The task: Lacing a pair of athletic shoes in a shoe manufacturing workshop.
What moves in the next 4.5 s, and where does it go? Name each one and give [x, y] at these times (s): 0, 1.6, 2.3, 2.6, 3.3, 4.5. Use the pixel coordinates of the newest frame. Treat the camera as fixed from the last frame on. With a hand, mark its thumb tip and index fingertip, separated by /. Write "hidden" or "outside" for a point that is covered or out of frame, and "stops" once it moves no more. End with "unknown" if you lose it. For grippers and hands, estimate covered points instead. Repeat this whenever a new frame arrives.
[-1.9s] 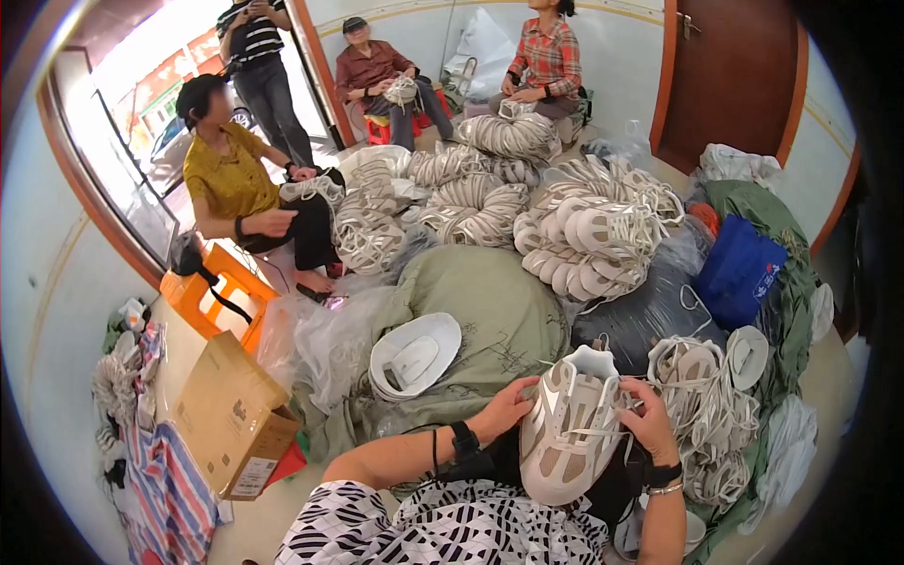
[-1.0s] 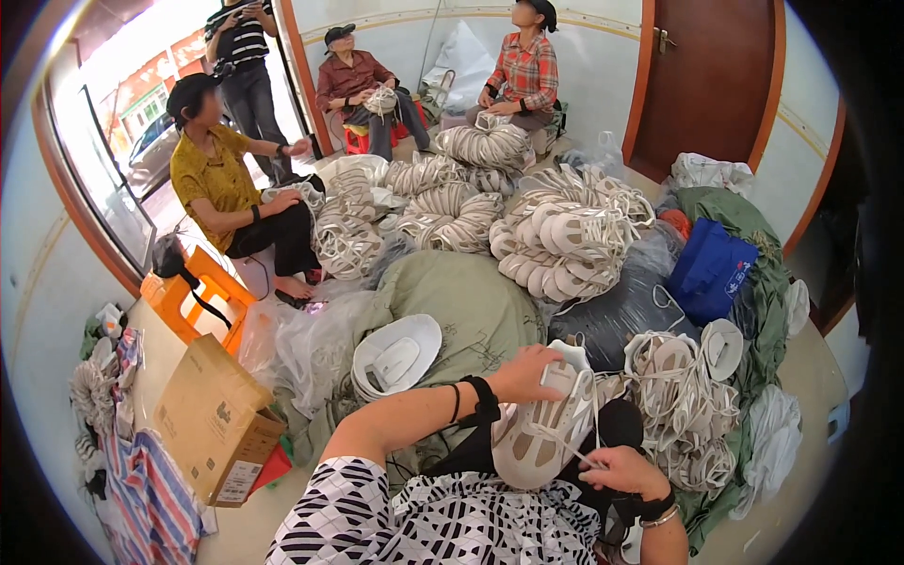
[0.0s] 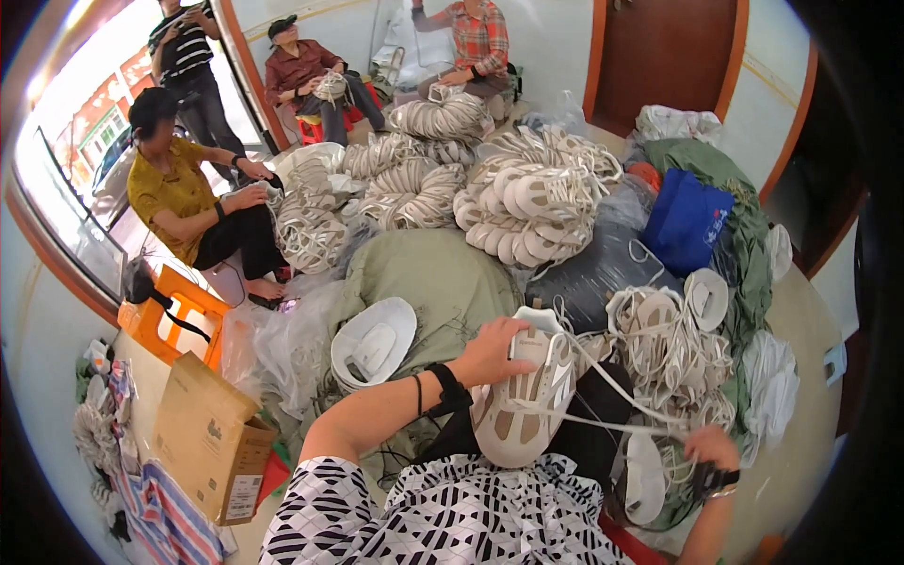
beige and white sneaker upper: [524, 393] [499, 393] [512, 398] [508, 397] [478, 389] [486, 394]
flat cream shoelace: [607, 421] [507, 402] stops
beige and white sneaker upper: [644, 477] [636, 478] [662, 406] [612, 317] [561, 380] [555, 382]
left hand: [528, 369]/[525, 327] [488, 350]/[488, 339] [519, 364]/[512, 336] [514, 365]/[504, 338] [470, 359]/[456, 335] [463, 350]/[465, 329]
right hand: [686, 454]/[688, 452] [608, 457]/[614, 457] [695, 368]/[689, 387] [646, 305]/[640, 313] [574, 438]/[576, 435] [518, 429]/[514, 405]

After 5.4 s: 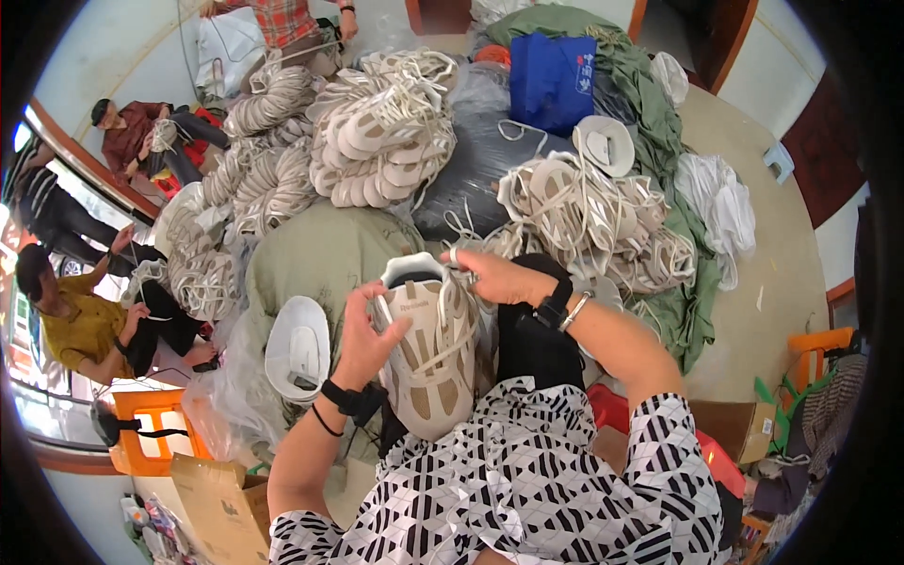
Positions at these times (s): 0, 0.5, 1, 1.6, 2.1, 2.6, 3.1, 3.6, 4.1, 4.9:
beige and white sneaker upper: [428, 347] [427, 349] [441, 344] [462, 346] [462, 345] [465, 343] [460, 337] [462, 340] [459, 332] [458, 340]
flat cream shoelace: [444, 332] [443, 332] [544, 365] [565, 342] [583, 336] [625, 301] [618, 252] [634, 252] [651, 252] [612, 288]
left hand: [405, 324]/[382, 294] [411, 322]/[381, 283] [450, 315]/[425, 273] [473, 316]/[453, 273] [473, 318]/[454, 276] [471, 315]/[457, 273] [471, 316]/[478, 289] [444, 333]/[463, 329] [453, 363]/[463, 348] [442, 304]/[445, 276]
right hand: [464, 288]/[443, 266] [467, 278]/[473, 277] [749, 320]/[736, 325] [779, 221]/[758, 230] [793, 188]/[772, 229] [815, 192]/[791, 173] [810, 116]/[771, 73] unknown

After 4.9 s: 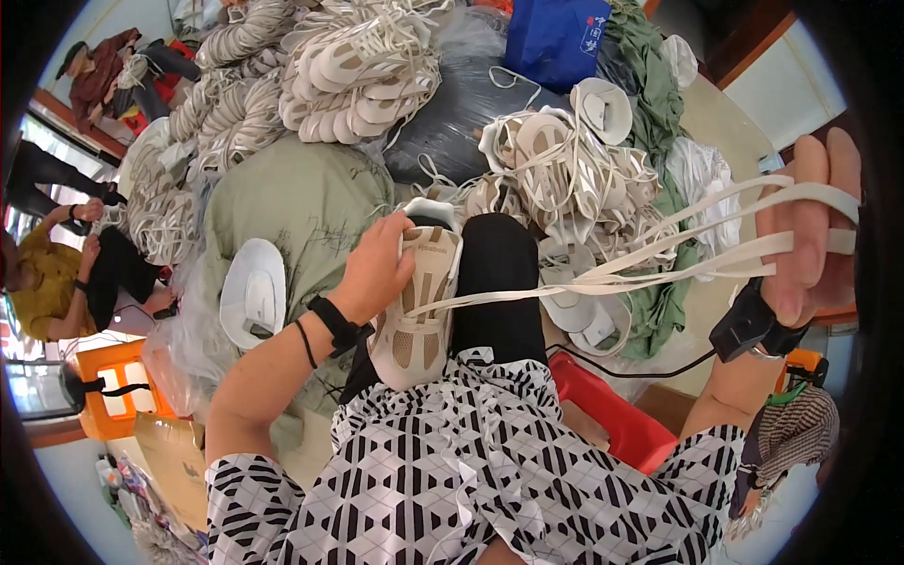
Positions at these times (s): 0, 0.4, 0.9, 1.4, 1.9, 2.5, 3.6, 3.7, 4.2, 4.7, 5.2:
flat cream shoelace: [614, 280] [523, 293] [458, 301] [450, 305] [480, 293] [627, 236] [450, 273] [437, 285] [361, 280] [404, 315] [401, 318]
left hand: [404, 255]/[409, 224] [408, 248]/[409, 214] [382, 245]/[383, 218] [419, 274]/[400, 224] [424, 300]/[444, 282] [433, 315]/[440, 311] [313, 226]/[337, 240] [284, 220]/[307, 226] [193, 221]/[202, 214] [130, 293]/[138, 287] [108, 293]/[118, 289]

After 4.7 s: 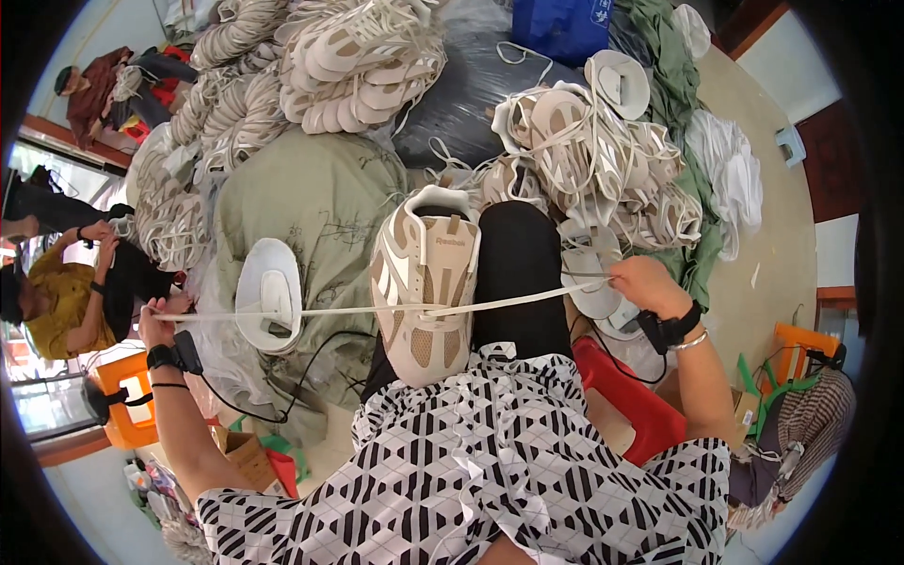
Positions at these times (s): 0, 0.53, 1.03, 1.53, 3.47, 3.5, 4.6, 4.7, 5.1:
flat cream shoelace: [424, 309] [420, 314] [426, 310] [438, 317] [430, 315] [428, 316] [443, 317] [445, 311] [429, 321]
left hand: [145, 302]/[153, 295] [123, 305]/[133, 299] [127, 340]/[130, 343] [121, 414]/[121, 415] [401, 312]/[398, 318] [400, 313]/[397, 319] [389, 304]/[382, 303] [398, 304]/[398, 293] [413, 300]/[421, 282]
right hand: [612, 281]/[618, 281] [687, 224]/[680, 216] [739, 280]/[733, 276] [758, 308]/[750, 311] [475, 313]/[474, 305] [474, 315]/[472, 307] [589, 521]/[540, 525] [516, 399]/[494, 374] [467, 311]/[461, 291]

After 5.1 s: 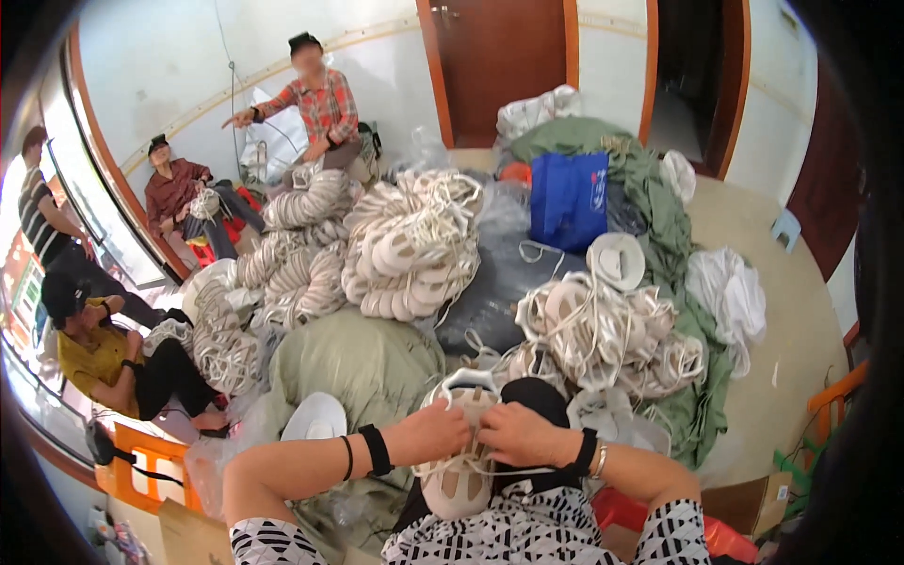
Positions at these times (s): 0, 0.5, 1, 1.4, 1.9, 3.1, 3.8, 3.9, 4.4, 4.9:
flat cream shoelace: [460, 465] [466, 458] [466, 459] [464, 458] [471, 464] [475, 466] [483, 465] [482, 462] [475, 459] [469, 457]
left hand: [448, 449]/[456, 435] [445, 448]/[445, 443] [471, 424]/[466, 427] [486, 423]/[487, 415] [485, 447]/[475, 452] [489, 451]/[478, 458] [500, 441]/[491, 441] [501, 435]/[493, 439] [484, 413]/[485, 424] [469, 408]/[475, 419]
right hand: [493, 457]/[489, 441] [493, 455]/[490, 436] [494, 456]/[490, 437] [506, 458]/[497, 442] [507, 459]/[499, 445] [506, 458]/[502, 443] [517, 454]/[510, 442] [518, 454]/[509, 442] [514, 454]/[503, 443] [515, 455]/[497, 443]

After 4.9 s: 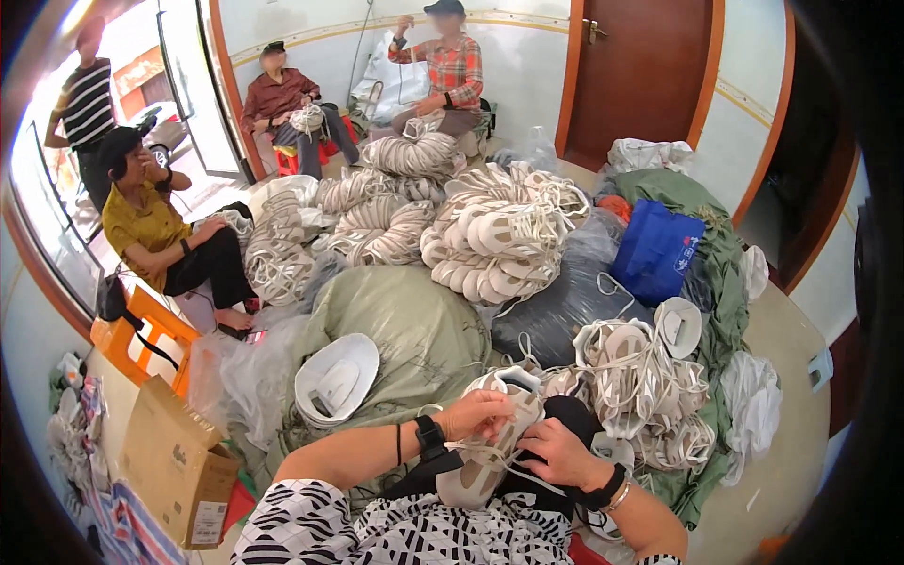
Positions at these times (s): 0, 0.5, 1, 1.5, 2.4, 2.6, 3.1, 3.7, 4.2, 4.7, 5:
flat cream shoelace: [489, 453] [502, 457] [484, 458] [493, 448] [466, 439] [481, 450] [487, 448] [493, 446] [492, 450] [504, 442] [526, 446]
left hand: [511, 407]/[511, 419] [513, 438]/[511, 446] [504, 474]/[508, 467] [481, 422]/[481, 423] [240, 304]/[233, 302] [282, 320]/[287, 324] [418, 450]/[434, 446] [462, 449]/[465, 441] [458, 444]/[479, 436] [479, 432]/[488, 425] [471, 453]/[483, 444]
right hand: [529, 468]/[520, 450] [531, 438]/[525, 421] [497, 454]/[487, 442] [521, 437]/[512, 437] [667, 420]/[662, 425] [714, 457]/[708, 461] [591, 445]/[586, 443] [535, 455]/[534, 441] [533, 459]/[531, 444] [570, 446]/[571, 445] [638, 440]/[637, 445]

